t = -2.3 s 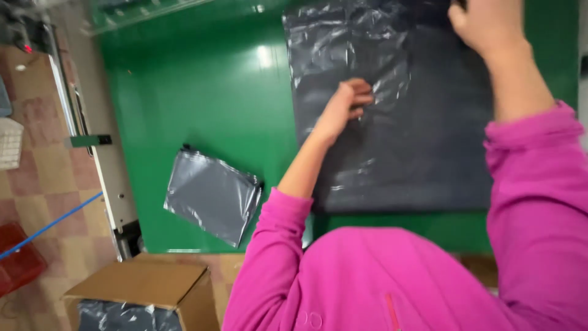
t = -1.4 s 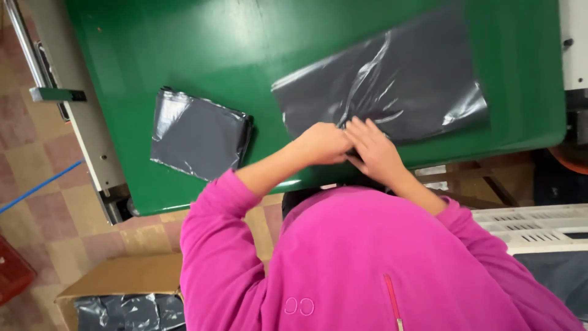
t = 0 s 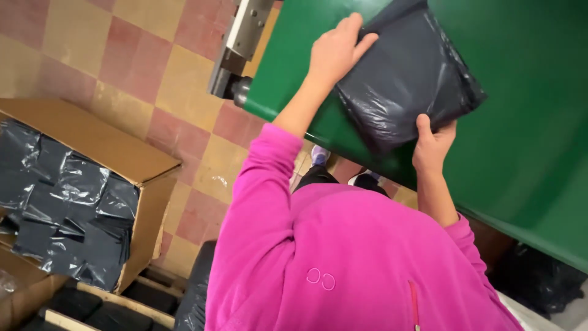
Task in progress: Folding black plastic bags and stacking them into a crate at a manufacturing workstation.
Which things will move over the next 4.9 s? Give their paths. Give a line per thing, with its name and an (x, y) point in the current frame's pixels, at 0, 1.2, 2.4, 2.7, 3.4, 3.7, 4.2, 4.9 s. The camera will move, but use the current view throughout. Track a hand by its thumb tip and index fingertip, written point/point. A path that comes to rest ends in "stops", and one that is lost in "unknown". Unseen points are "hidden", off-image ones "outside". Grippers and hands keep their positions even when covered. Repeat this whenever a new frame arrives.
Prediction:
large black plastic bag: (409, 78) outside outside hidden hidden hidden hidden hidden
small black plastic bag: hidden hidden outside outside (298, 52) (322, 14) outside outside
large black plastic bag: hidden hidden outside outside (531, 178) (563, 101) (498, 176) (498, 176)
left hand: (375, 36)/(357, 24) (485, 311)/outside outside (366, 308)/(367, 305) (260, 144)/(266, 135) outside (258, 22)/(237, 16) (420, 98)/(439, 55)
right hand: (422, 116)/(445, 99) (489, 304)/(499, 311) outside (522, 224)/(509, 223) (498, 241)/(509, 228) outside (405, 86)/(412, 82) outside

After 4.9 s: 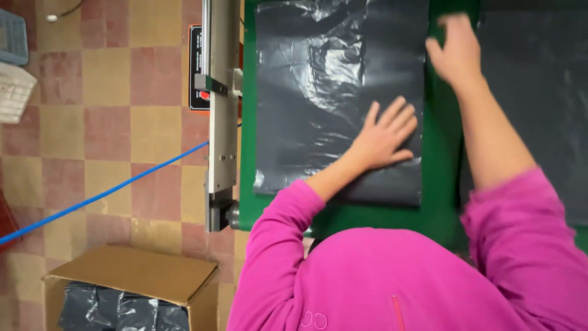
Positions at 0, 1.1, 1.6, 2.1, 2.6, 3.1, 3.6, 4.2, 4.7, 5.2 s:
small black plastic bag: (340, 101) (362, 154) (384, 151) (390, 155) (395, 198) (375, 186) (332, 167) stops
large black plastic bag: (542, 115) (542, 115) (542, 115) (542, 115) (542, 115) (542, 115) (494, 135) (501, 80) (515, 75) (536, 136)
left hand: (409, 150)/(408, 115) (253, 83)/(291, 92) (345, 113)/(344, 91) (311, 190)/(295, 154) (341, 202)/(336, 206) (321, 152)/(307, 154) (390, 89)/(393, 61) (388, 53)/(388, 25) (434, 48)/(432, 6) (359, 82)/(398, 89)
right hand: (433, 41)/(443, 25) (425, 184)/(423, 183) (357, 145)/(371, 116) (419, 156)/(453, 136) (362, 240)/(354, 228) (396, 221)/(374, 216) (532, 91)/(540, 81) (528, 45)/(537, 27) (534, 12)/outside (562, 177)/(563, 179)

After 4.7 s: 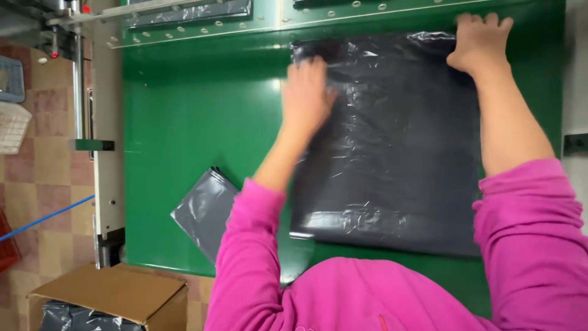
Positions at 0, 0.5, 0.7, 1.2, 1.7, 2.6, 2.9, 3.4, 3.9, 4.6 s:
small black plastic bag: (207, 213) (207, 213) (207, 213) (207, 213) (207, 213) (207, 213) (221, 220) (249, 233) (343, 314) outside
large black plastic bag: (388, 143) (398, 182) (392, 190) (399, 195) (432, 192) (273, 212) (275, 196) (264, 229) outside outside
left hand: (337, 100)/(324, 65) (279, 127)/(321, 131) (298, 148)/(314, 143) (345, 241)/(341, 235) (391, 168)/(382, 167) (224, 204)/(209, 193) (247, 168)/(233, 156) (241, 240)/(237, 232) outside outside
right hand: (453, 53)/(461, 23) (465, 228)/(464, 231) (459, 249)/(451, 240) (371, 258)/(368, 235) (455, 239)/(446, 227) (321, 235)/(329, 217) (296, 220)/(308, 202) (288, 238)/(297, 211) outside outside

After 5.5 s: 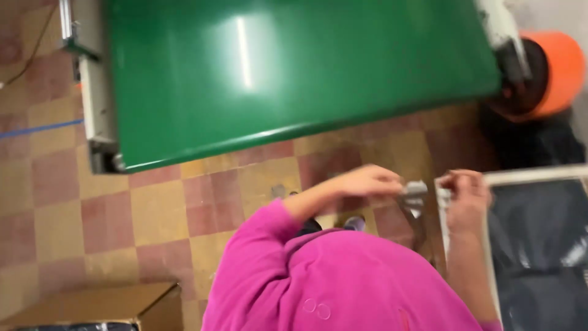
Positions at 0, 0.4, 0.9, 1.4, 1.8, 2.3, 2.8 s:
small black plastic bag: hidden (179, 34) (179, 34) (177, 57) (200, 28) (226, 42) (258, 53)
large black plastic bag: hidden (271, 24) (271, 24) (325, 24) (350, 24) stops
left hand: (396, 190)/(392, 197) (233, 162)/(241, 172) (198, 166)/(213, 167) (130, 98)/(140, 93) outside (173, 103)/(165, 105) (145, 74)/(124, 62)
right hand: (462, 176)/(456, 176) (367, 132)/(358, 135) (369, 127)/(356, 132) unknown

